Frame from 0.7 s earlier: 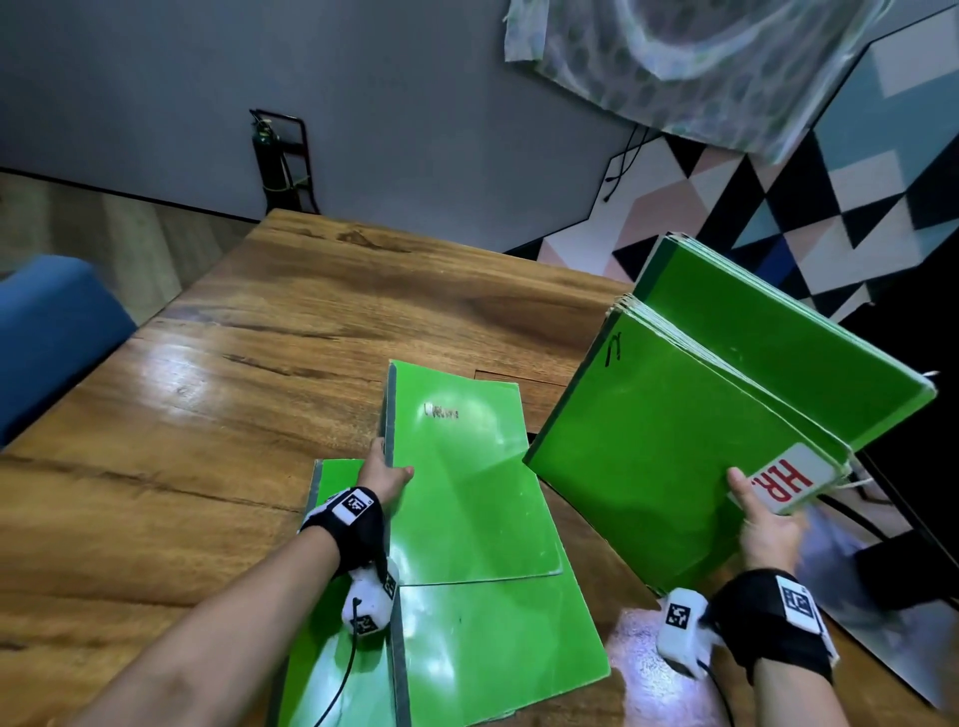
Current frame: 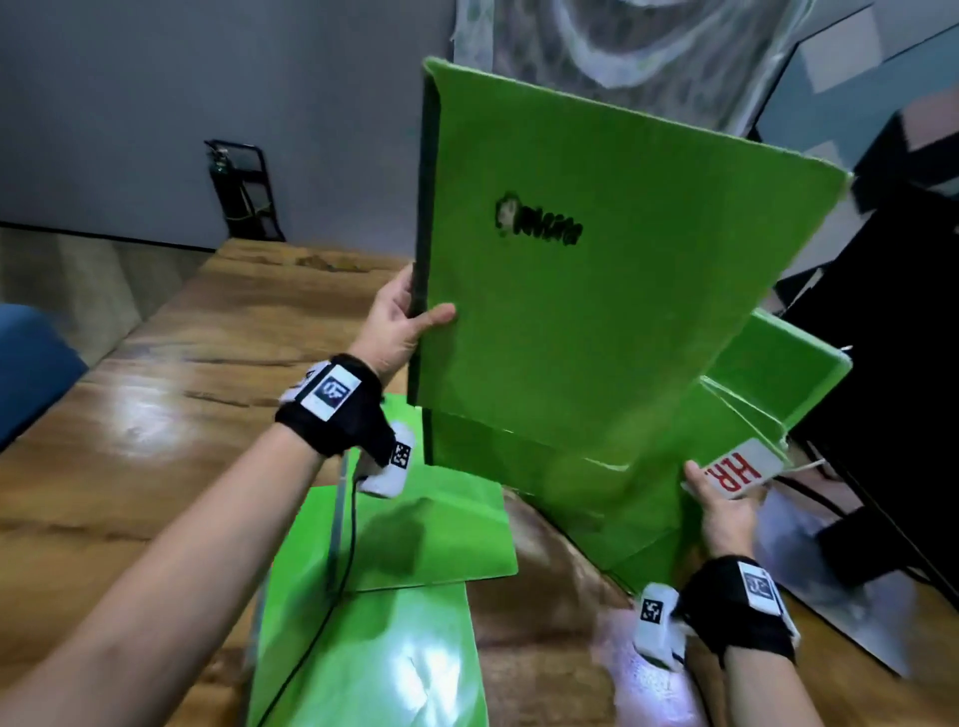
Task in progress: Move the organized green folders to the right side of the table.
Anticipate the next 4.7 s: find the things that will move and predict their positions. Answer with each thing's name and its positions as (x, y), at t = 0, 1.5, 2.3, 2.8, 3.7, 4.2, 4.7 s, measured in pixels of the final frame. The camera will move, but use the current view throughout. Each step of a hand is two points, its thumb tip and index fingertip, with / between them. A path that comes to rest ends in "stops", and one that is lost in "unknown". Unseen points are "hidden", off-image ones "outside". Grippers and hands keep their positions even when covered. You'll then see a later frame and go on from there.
thick stack of green folders: (712, 442) (723, 398) (701, 402) (703, 406) (711, 418) (683, 344) (677, 332)
green folder with black scribble: (599, 285) (665, 470) (662, 464) (662, 465) (672, 480) hidden hidden
plain green folders: (397, 570) (397, 570) (429, 551) (448, 550) (480, 381) (652, 438) (627, 425)
left hand: (467, 308)/(451, 273) (600, 335)/(593, 310) (371, 529)/(310, 516) (401, 526)/(344, 509) (383, 390)/(381, 358) (533, 423)/(512, 362) (548, 406)/(516, 355)
right hand: (682, 462)/(711, 477) (730, 469)/(777, 448) (755, 458)/(778, 447) (744, 449)/(776, 452) (744, 439)/(762, 431) unknown

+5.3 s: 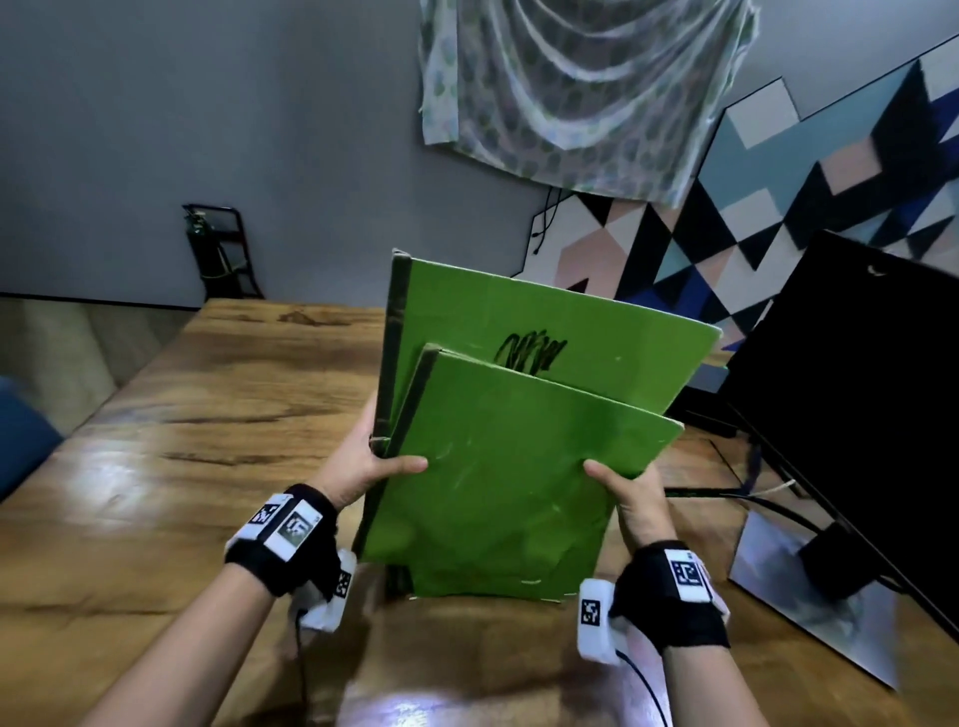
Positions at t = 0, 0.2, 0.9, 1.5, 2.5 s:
thick stack of green folders: (539, 367) (524, 411) (509, 417) (517, 401) (529, 421)
plain green folders: (509, 472) (502, 523) (493, 508) (479, 506) (509, 520)
left hand: (431, 470)/(406, 390) (441, 463)/(401, 375) (442, 488)/(417, 428) (443, 478)/(419, 428) (456, 526)/(433, 484)
right hand: (576, 461)/(593, 431) (574, 472)/(604, 420) (578, 387)/(637, 328) (496, 442)/(523, 398) (556, 527)/(582, 511)

